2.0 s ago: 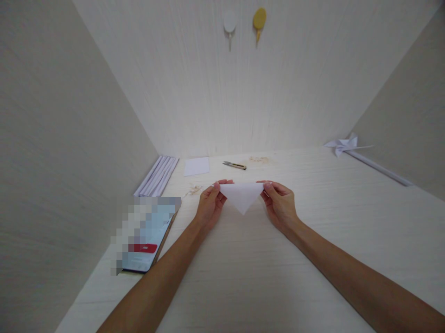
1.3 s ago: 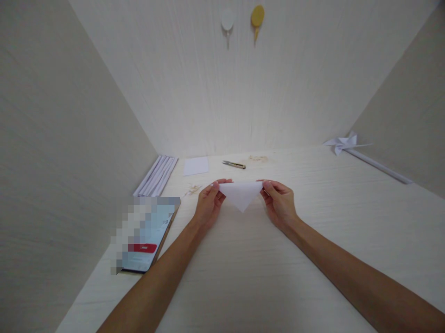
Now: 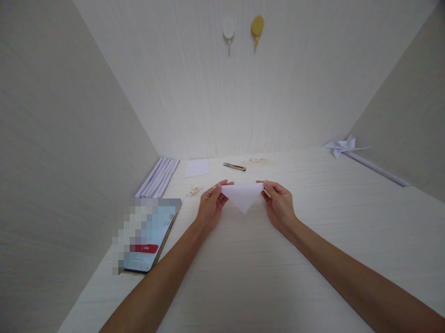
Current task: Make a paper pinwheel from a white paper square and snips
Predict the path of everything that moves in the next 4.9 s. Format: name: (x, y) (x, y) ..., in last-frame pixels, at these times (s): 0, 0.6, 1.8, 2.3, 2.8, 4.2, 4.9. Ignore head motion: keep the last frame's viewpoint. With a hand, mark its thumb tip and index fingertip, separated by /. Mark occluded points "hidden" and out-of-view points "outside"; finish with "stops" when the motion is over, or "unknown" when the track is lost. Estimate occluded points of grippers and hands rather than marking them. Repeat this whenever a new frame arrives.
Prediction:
left hand: (221, 183)/(227, 183) (221, 182)/(226, 182) (230, 188)/(236, 188) (230, 188)/(236, 188) (229, 188)/(236, 189) (219, 185)/(234, 190) (220, 184)/(232, 189)
right hand: (264, 182)/(263, 184) (252, 189)/(254, 182) (263, 181)/(258, 184) (262, 182)/(258, 185) (261, 182)/(258, 184) (263, 181)/(258, 187) (260, 184)/(257, 188)

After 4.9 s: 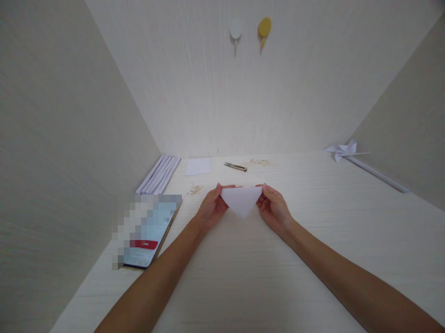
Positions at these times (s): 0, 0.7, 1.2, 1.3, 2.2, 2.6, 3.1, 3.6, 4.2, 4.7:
folded white paper triangle: (242, 199) (230, 198) (232, 205) (233, 208) (233, 213) (231, 213) (231, 214) (230, 214) (237, 222) (221, 203)
left hand: (221, 182)/(234, 188) (221, 182)/(221, 183) (234, 194)/(233, 195) (238, 199)/(235, 200) (238, 195)/(236, 199) (232, 190)/(234, 198) (233, 191)/(232, 196) (219, 182)/(229, 191) (241, 200)/(240, 203) (209, 182)/(211, 187)
right hand: (261, 184)/(259, 188) (248, 193)/(248, 194) (240, 204)/(243, 211) (240, 205)/(244, 215) (238, 211)/(246, 221) (238, 212)/(248, 220) unknown

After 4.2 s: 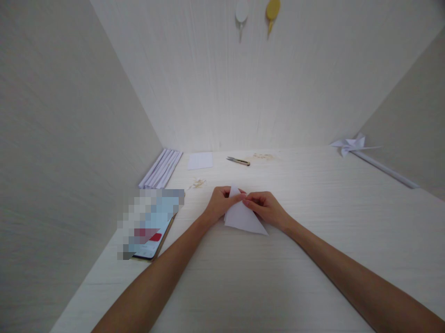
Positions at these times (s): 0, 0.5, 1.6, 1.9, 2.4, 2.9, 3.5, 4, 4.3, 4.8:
folded white paper triangle: (241, 216) (224, 197) (238, 208) (238, 207) (232, 197) (229, 195) (237, 200) (236, 205) (236, 203) (213, 188)
left hand: (245, 194)/(243, 197) (212, 175)/(214, 181) (231, 182)/(230, 184) (215, 174)/(219, 178) (228, 180)/(228, 185) (218, 179)/(218, 188) (245, 194)/(241, 193) (224, 180)/(223, 181) (212, 172)/(220, 178) (205, 173)/(207, 179)
right hand: (243, 202)/(244, 210) (247, 201)/(249, 209) (243, 206)/(254, 212) (244, 205)/(255, 212) (244, 201)/(252, 211) (247, 200)/(252, 211) (245, 199)/(249, 206) (245, 203)/(252, 209) (246, 201)/(251, 207) (251, 195)/(253, 202)

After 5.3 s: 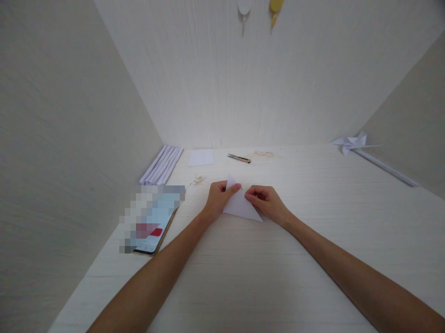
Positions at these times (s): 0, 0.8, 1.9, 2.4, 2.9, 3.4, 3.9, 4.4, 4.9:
folded white paper triangle: (238, 203) (230, 190) (233, 180) (235, 177) (247, 192) (243, 186) stops
left hand: (240, 185)/(237, 192) (229, 178)/(227, 184) (228, 177)/(228, 183) (229, 178)/(230, 188) (240, 187)/(237, 193) (246, 198)/(244, 202) (245, 197)/(240, 204) (244, 196)/(239, 204) (246, 196)/(242, 198)
right hand: (244, 196)/(246, 201) (245, 193)/(247, 200) (249, 190)/(252, 197) (248, 190)/(252, 198) (250, 189)/(256, 194) (247, 190)/(251, 195) (248, 189)/(252, 196) (258, 179)/(259, 192) (266, 175)/(267, 188)

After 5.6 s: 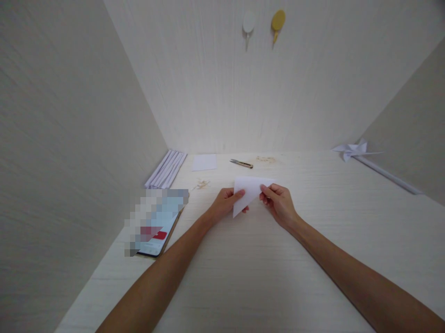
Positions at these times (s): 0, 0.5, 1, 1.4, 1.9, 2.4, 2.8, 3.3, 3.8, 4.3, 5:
left hand: (247, 191)/(247, 201) (238, 182)/(246, 193) (238, 183)/(251, 188) (247, 201)/(250, 194) (242, 194)/(249, 191) (242, 193)/(249, 193) (242, 191)/(250, 193) (237, 184)/(250, 192) (233, 182)/(249, 192) (250, 197)/(250, 197) (250, 197)/(250, 196)

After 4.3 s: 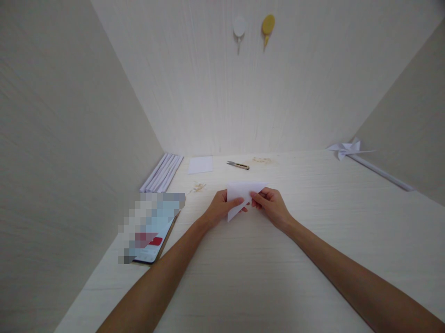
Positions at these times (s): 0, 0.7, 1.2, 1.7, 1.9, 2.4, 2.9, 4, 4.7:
folded white paper triangle: (239, 194) (239, 195) (241, 195) (237, 189) (230, 181) (218, 176) (219, 175) (227, 178) (230, 179)
metal thread snips: (238, 165) (238, 165) (238, 165) (238, 165) (238, 165) (237, 163) (236, 160) (249, 197) (247, 195)
left hand: (245, 199)/(246, 199) (245, 199)/(246, 198) (240, 191)/(246, 196) (241, 197)/(241, 198) (235, 189)/(235, 190) (223, 183)/(223, 183) (224, 183)/(224, 183) (234, 186)/(235, 185) (236, 187)/(236, 186)
right hand: (249, 192)/(253, 201) (250, 192)/(253, 201) (250, 192)/(253, 202) (247, 199)/(250, 197) (252, 189)/(253, 190) (237, 165)/(238, 165) (239, 166)/(237, 164) (247, 194)/(245, 207) (247, 195)/(248, 208)

